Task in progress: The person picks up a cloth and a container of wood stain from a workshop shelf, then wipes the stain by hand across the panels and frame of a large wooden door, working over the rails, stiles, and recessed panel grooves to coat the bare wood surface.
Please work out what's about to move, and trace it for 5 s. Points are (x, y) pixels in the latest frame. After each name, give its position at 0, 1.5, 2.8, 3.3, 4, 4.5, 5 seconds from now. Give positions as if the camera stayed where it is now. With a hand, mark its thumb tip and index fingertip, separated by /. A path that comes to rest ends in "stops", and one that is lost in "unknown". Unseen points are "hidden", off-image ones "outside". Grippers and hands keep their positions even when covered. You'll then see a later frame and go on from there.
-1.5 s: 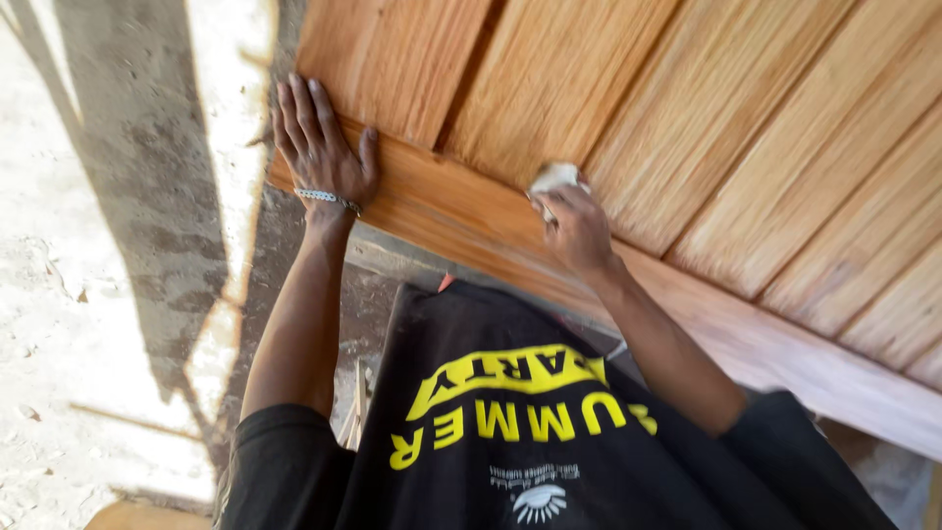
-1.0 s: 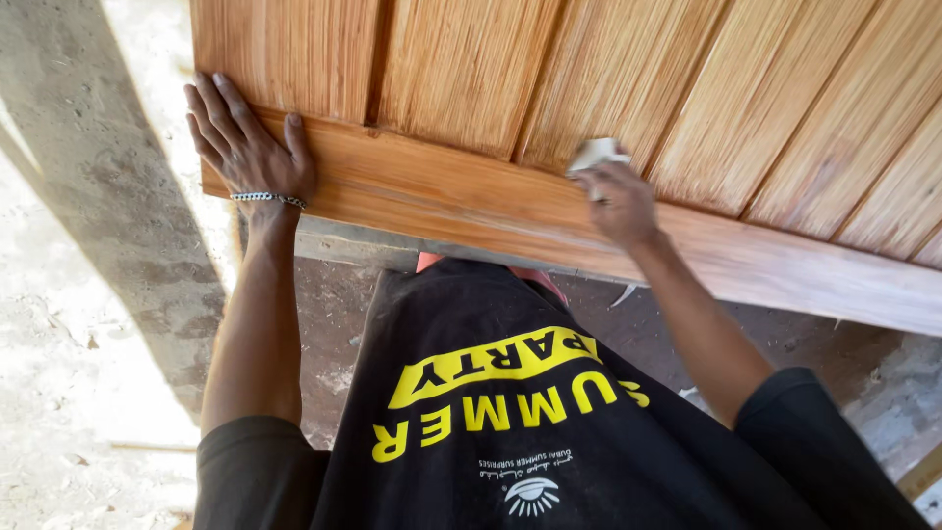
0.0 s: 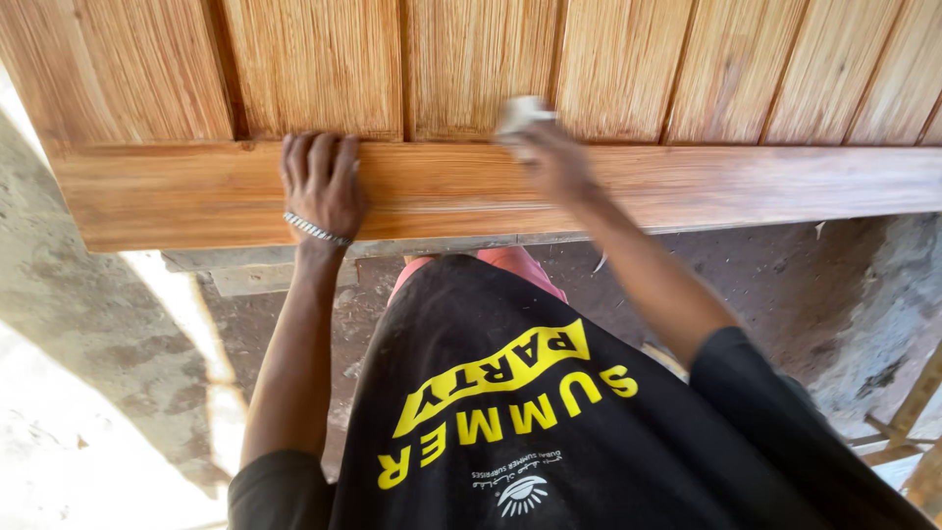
folded whitish cloth with orange-brown side: (523, 119) (636, 132) (786, 124) (726, 123) (769, 127) (850, 119) (853, 118)
left hand: (345, 162)/(342, 139) (391, 134)/(387, 143) (616, 144)/(597, 120) (585, 137)/(557, 125) (591, 131)/(555, 124) (586, 129)/(557, 122) (744, 137)/(738, 137)
right hand: (506, 161)/(488, 138) (618, 166)/(610, 146) (760, 151)/(756, 137) (718, 154)/(713, 141) (753, 155)/(751, 144) (817, 152)/(816, 137) (822, 151)/(826, 137)

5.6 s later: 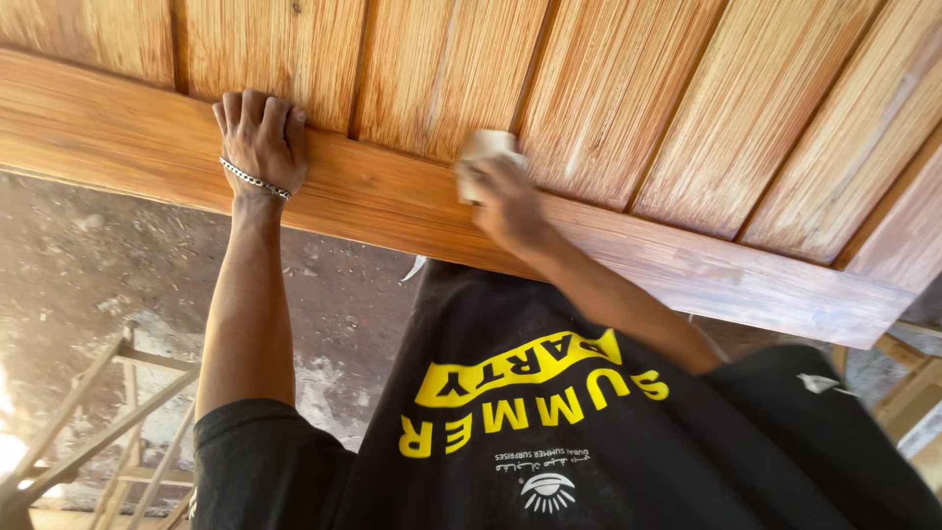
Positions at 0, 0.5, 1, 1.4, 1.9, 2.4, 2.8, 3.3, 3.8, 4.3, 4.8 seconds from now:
folded whitish cloth with orange-brown side: (484, 153) (618, 189) (648, 199) (728, 224) (664, 205) (814, 247) (780, 238) (709, 217) (701, 190) (461, 73) outside
left hand: (292, 111)/(283, 124) (275, 112)/(270, 123) (260, 115)/(256, 124) (240, 119)/(239, 126) (243, 119)/(242, 126) (328, 152)/(325, 153) (533, 199)/(532, 191) (628, 229)/(641, 213) (443, 171)/(377, 139) (360, 140)/(286, 92) (85, 31)/outside
right hand: (475, 190)/(463, 168) (566, 214)/(564, 199) (608, 219)/(600, 204) (678, 240)/(680, 235) (642, 222)/(640, 218) (793, 265)/(775, 253) (745, 252)/(741, 248) (695, 250)/(700, 238) (680, 212)/(673, 194) (460, 106)/(442, 82) (198, 33)/(167, 3)

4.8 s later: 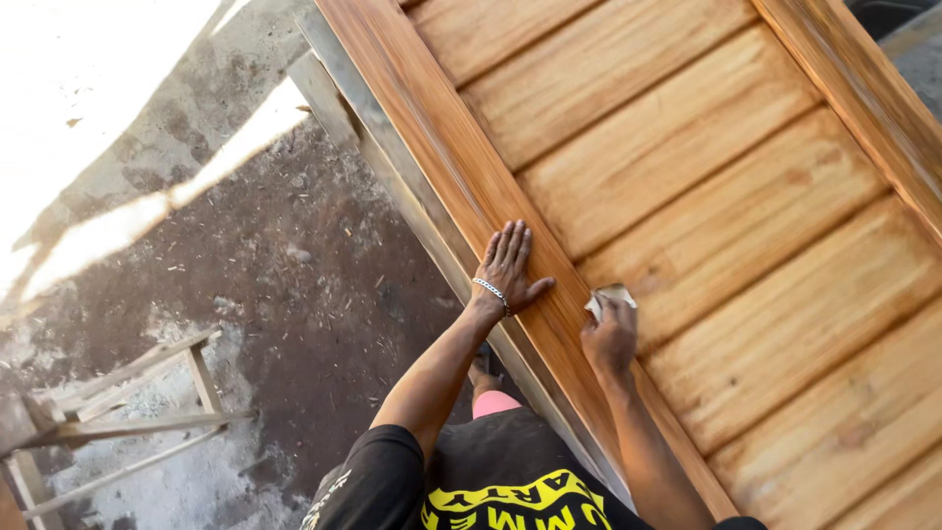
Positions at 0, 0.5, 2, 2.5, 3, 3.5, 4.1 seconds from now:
folded whitish cloth with orange-brown side: (609, 300) (508, 169) outside outside outside outside outside
left hand: (552, 276)/(522, 223) (450, 115)/(412, 71) outside stops
right hand: (594, 314)/(598, 296) (487, 181)/(494, 162) outside outside outside outside outside

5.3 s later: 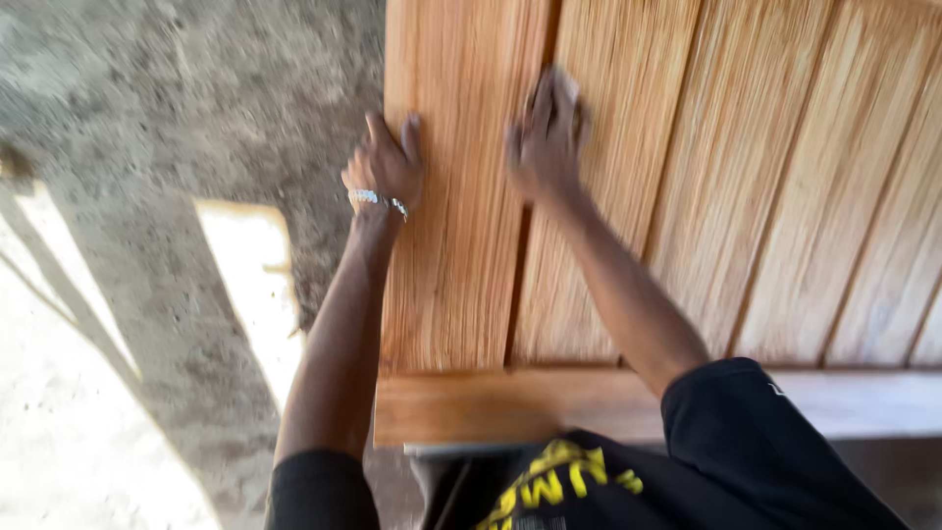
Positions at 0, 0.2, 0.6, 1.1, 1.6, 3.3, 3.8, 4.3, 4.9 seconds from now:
folded whitish cloth with orange-brown side: (562, 87) (554, 173) (541, 316) (506, 213) (502, 242) (573, 314) (610, 289) (611, 299) (616, 278)
left hand: (412, 114)/(380, 124) (412, 111)/(384, 125) (416, 110)/(372, 96) (418, 318)/(367, 319) (407, 312)/(360, 316) unknown
right hand: (514, 128)/(546, 78) (518, 73)/(550, 27) (547, 323)/(556, 317) (523, 232)/(522, 237) (496, 261)/(495, 266) (563, 337)/(551, 332) (608, 311)/(606, 319) (613, 287)/(616, 293) (621, 257)/(615, 265)

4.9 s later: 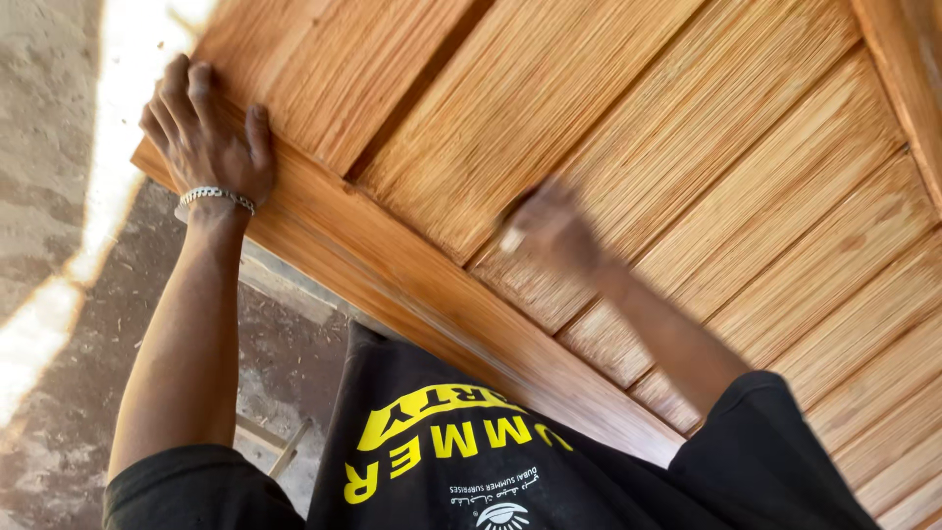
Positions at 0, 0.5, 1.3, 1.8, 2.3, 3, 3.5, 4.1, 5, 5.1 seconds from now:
folded whitish cloth with orange-brown side: (518, 224) (571, 174) (553, 188) (540, 209) (561, 196) (650, 88) (559, 193) (581, 172) (693, 61) (706, 47)
left hand: (253, 115)/(204, 75) (304, 54)/outside outside outside outside outside outside outside outside outside
right hand: (535, 206)/(525, 210) (554, 192)/(566, 173) (513, 190)/(559, 203) (513, 214)/(548, 213) (536, 201)/(560, 184) (647, 91)/(647, 86) (558, 187)/(574, 169) (547, 165)/(575, 154) unknown

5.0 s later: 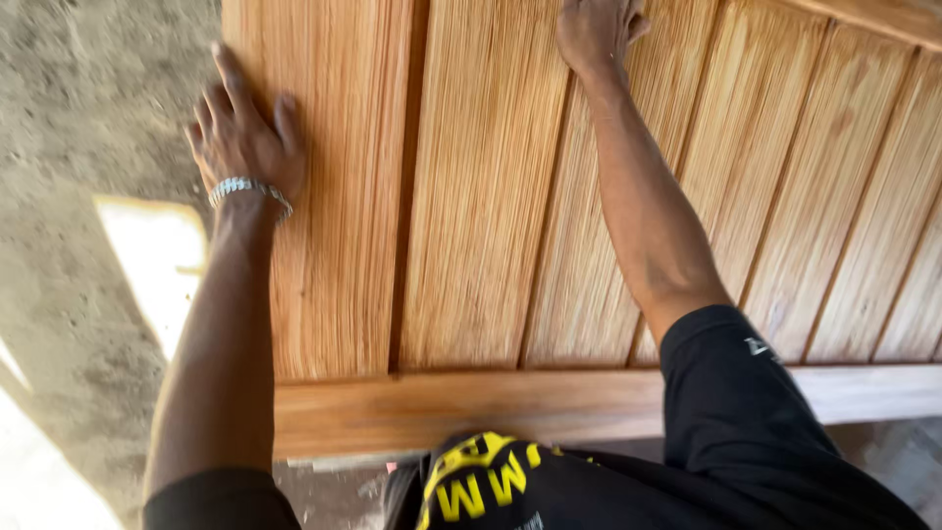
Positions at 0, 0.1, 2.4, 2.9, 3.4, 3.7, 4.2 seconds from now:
folded whitish cloth with orange-brown side: (589, 64) (593, 46) (623, 280) (642, 228) (643, 213) (714, 183) (649, 224)

